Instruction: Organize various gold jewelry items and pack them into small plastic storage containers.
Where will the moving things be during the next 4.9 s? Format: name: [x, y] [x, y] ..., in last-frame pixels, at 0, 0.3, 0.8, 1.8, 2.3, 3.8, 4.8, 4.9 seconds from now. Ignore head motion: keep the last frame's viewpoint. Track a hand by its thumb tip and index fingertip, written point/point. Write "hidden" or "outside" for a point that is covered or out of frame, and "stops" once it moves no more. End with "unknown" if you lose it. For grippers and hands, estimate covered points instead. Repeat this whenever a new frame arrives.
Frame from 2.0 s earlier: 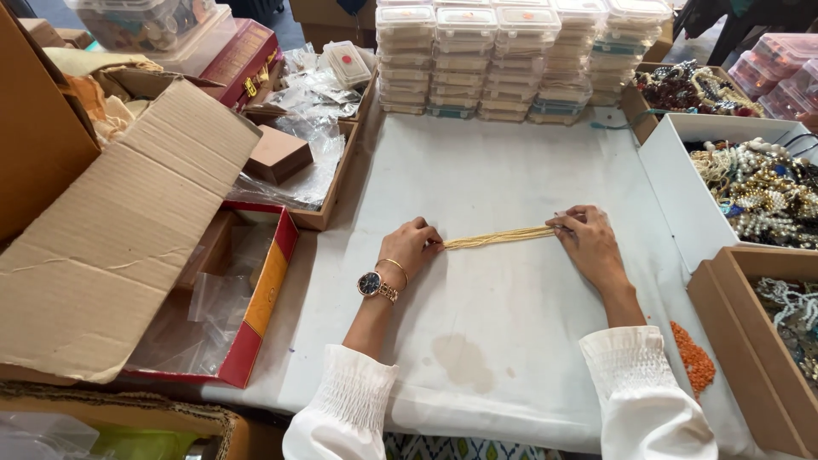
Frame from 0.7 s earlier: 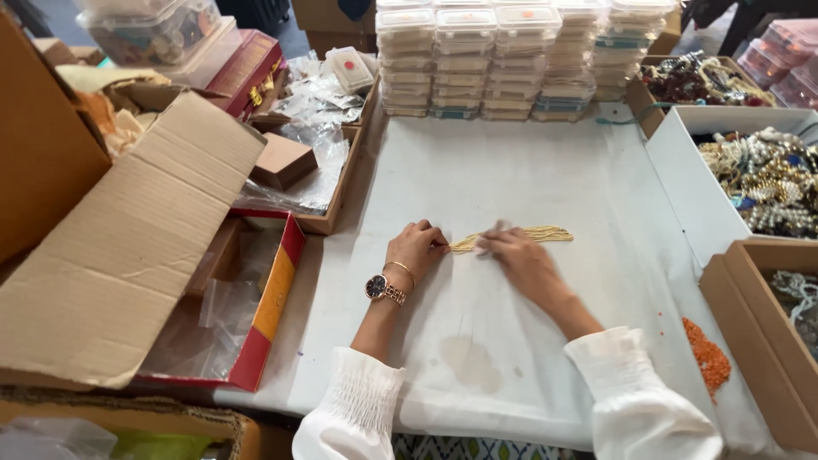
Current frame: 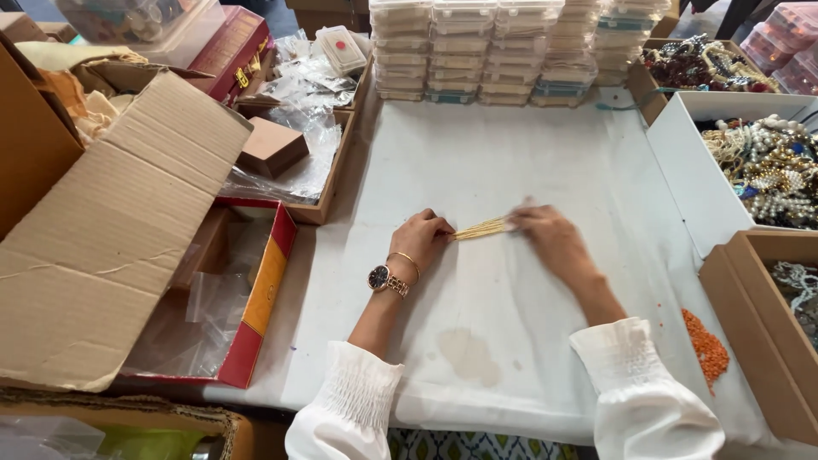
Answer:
gold multi-strand necklace: [483, 229] [495, 228] [487, 228] [489, 226] [518, 224] [507, 223] [509, 208] [507, 208]
small pink cloth: [519, 215] [539, 213] [534, 211] [537, 211] [479, 231] [619, 203] stops
right hand: [525, 233]/[511, 221] [538, 216]/[530, 205] [539, 228]/[524, 214] [539, 226]/[525, 212] [487, 248]/[469, 233] [556, 218]/[560, 212] [580, 193]/[579, 182] [575, 198]/[574, 186]

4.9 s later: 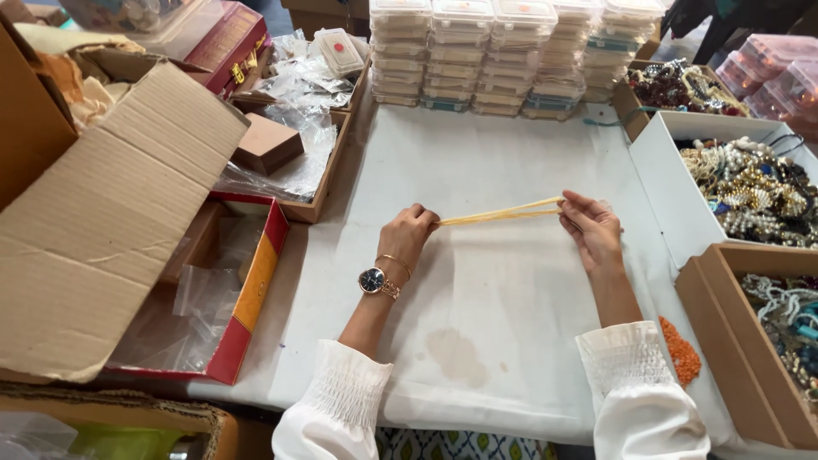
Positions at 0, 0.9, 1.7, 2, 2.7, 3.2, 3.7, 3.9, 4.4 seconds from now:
gold multi-strand necklace: [502, 212] [501, 226] [505, 224] [504, 228] [489, 228] [527, 219] [499, 220] [491, 226] [515, 224]
small pink cloth: [607, 207] [607, 207] [607, 207] [600, 211] [528, 217] [475, 228] [591, 203] [601, 213] [601, 213]
left hand: [435, 226]/[433, 224] [439, 227]/[433, 225] [443, 238]/[444, 238] [434, 228]/[434, 219] [438, 236]/[439, 236] [440, 237]/[438, 235] [448, 240]/[439, 239] [445, 237]/[445, 228] [475, 243]/[459, 208]
right hand: [568, 205]/[567, 194] [572, 209]/[572, 202] [556, 221]/[550, 214] [587, 218]/[591, 203] [535, 225]/[522, 216] [486, 241]/[469, 227] [580, 218]/[582, 192] [527, 214]/[528, 199] [471, 256]/[463, 247]

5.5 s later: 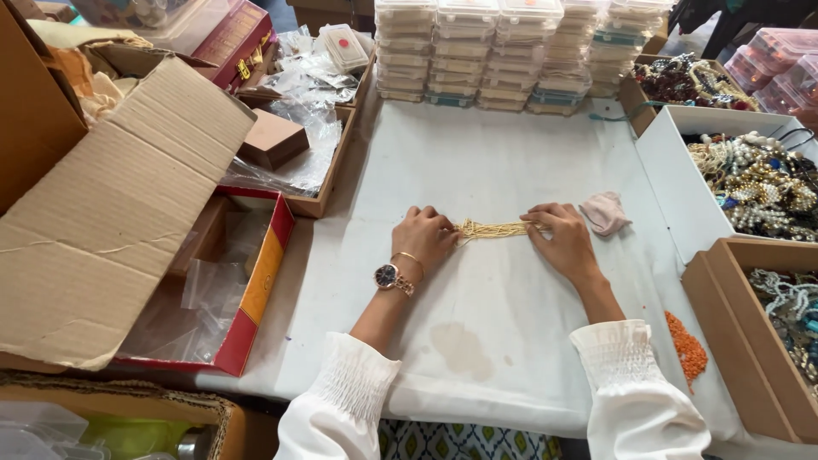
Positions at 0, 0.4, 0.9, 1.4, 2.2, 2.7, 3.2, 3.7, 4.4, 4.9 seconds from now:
gold multi-strand necklace: [492, 230] [506, 242] [464, 205] [492, 221] [493, 223] [497, 224] [461, 226] [524, 221] [516, 222] [469, 226]
small pink cloth: [605, 213] [605, 213] [605, 213] [605, 213] [605, 213] [617, 208] [485, 217] [470, 220] [466, 222] [486, 218]
left hand: [458, 234]/[449, 230] [496, 226]/[485, 223] [416, 186]/[420, 191] [438, 220]/[427, 225] [442, 232]/[439, 228] [443, 235]/[436, 222] [442, 235]/[432, 230] stops
right hand: [528, 226]/[523, 217] [514, 210]/[478, 202] [517, 221]/[504, 220] [543, 217]/[541, 209] [550, 224]/[545, 213] [604, 223]/[601, 216] [497, 236]/[477, 220] [484, 232]/[467, 212] [471, 246]/[450, 226] [499, 228]/[482, 214]

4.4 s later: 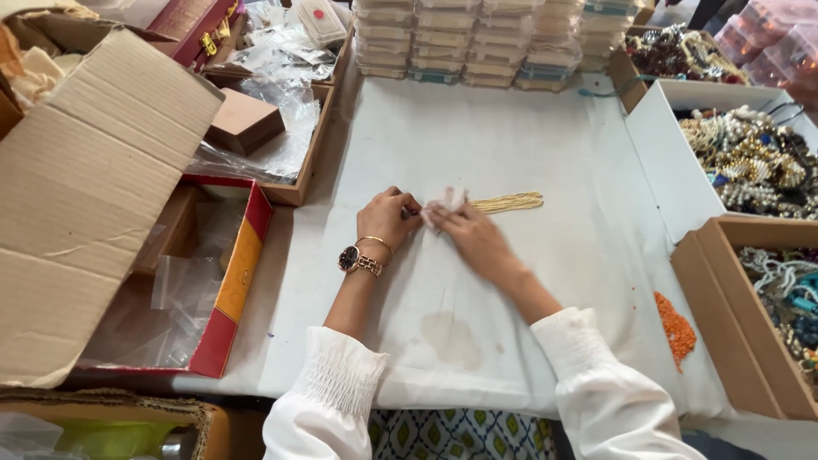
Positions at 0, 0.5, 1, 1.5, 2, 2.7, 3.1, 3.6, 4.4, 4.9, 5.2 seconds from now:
gold multi-strand necklace: [498, 203] [450, 209] [486, 200] [475, 203] [475, 205] [487, 205] [487, 208] [469, 206] [459, 205] [475, 205] [474, 203]
small pink cloth: [446, 206] [467, 200] [561, 186] [559, 179] [559, 179] [558, 178] [552, 183] [509, 191] [602, 184] stops
left hand: [422, 218]/[416, 215] [424, 216]/[416, 216] [425, 216]/[417, 216] [425, 217]/[419, 207] [422, 206]/[416, 200] [426, 214]/[425, 212] [429, 218]/[424, 209] [431, 218]/[419, 212] [384, 198]/[394, 183] [421, 214]/[428, 213] [417, 210]/[419, 203]
right hand: [453, 229]/[430, 210] [481, 211]/[463, 197] [575, 198]/[560, 183] [532, 202]/[522, 188] [533, 204]/[527, 195] [562, 200]/[541, 190] [565, 191]/[557, 185] [493, 227]/[505, 183] [532, 207]/[523, 198] [540, 202]/[541, 196] [559, 198]/[561, 181]

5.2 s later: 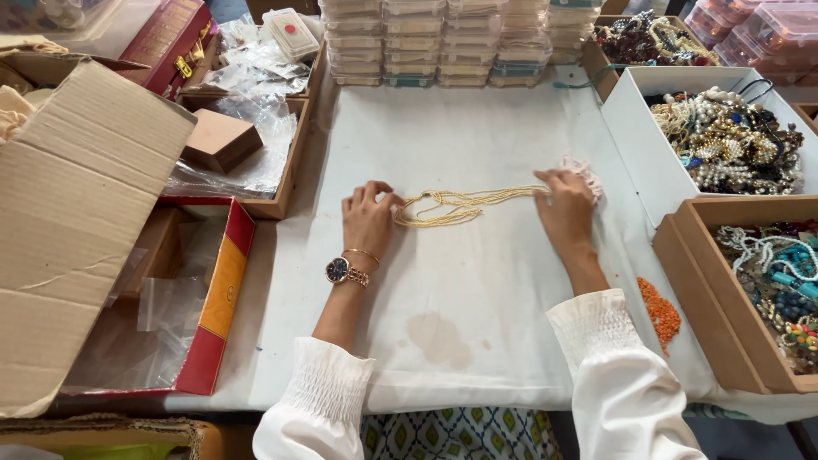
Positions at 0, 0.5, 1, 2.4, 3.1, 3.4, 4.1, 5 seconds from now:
gold multi-strand necklace: [455, 204] [415, 207] [486, 200] [448, 206] [477, 202] [490, 201] [484, 209] [511, 241]
left hand: [400, 215]/[401, 208] [473, 221]/[479, 213] [487, 169]/[486, 166] [416, 201]/[417, 196] [412, 197]/[411, 191] [427, 211]/[426, 209] [430, 214]/[435, 213] [445, 207]/[433, 199]
right hand: [537, 193]/[538, 177] [499, 207]/[492, 192] [516, 175]/[480, 177] [475, 220]/[466, 204] [543, 202]/[541, 195] [547, 191]/[547, 179] [516, 205]/[517, 203] [430, 273]/[419, 264]

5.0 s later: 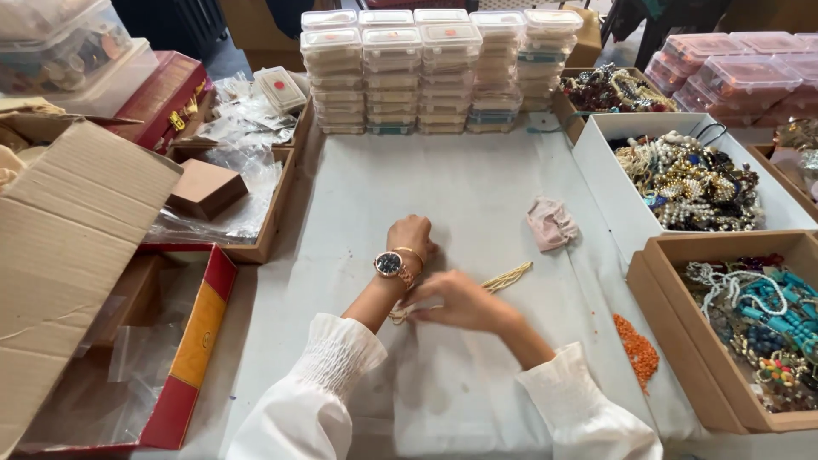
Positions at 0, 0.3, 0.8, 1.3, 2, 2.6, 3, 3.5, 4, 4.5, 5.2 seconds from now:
gold multi-strand necklace: [496, 282] [460, 302] [453, 300] [420, 242] [424, 241] [408, 234] [372, 203] [412, 203] [438, 213] [450, 214] [434, 273]
left hand: [431, 247]/[420, 240] [438, 241]/[433, 233] [431, 258]/[430, 228] [363, 230]/[363, 229] [423, 269]/[426, 260] [397, 235]/[386, 233] [427, 209]/[426, 205] [480, 211]/[488, 209] [445, 244]/[452, 237] [453, 251]/[445, 246] [444, 241]/[436, 244]
right hand: [413, 318]/[402, 309] [461, 247]/[456, 237] [458, 253]/[447, 243] [458, 256]/[445, 244] [462, 255]/[450, 246] [460, 253]/[451, 246] [463, 258]/[451, 249] [461, 259]/[452, 249] [478, 240]/[467, 221] [480, 241]/[478, 229] [410, 335]/[417, 319]

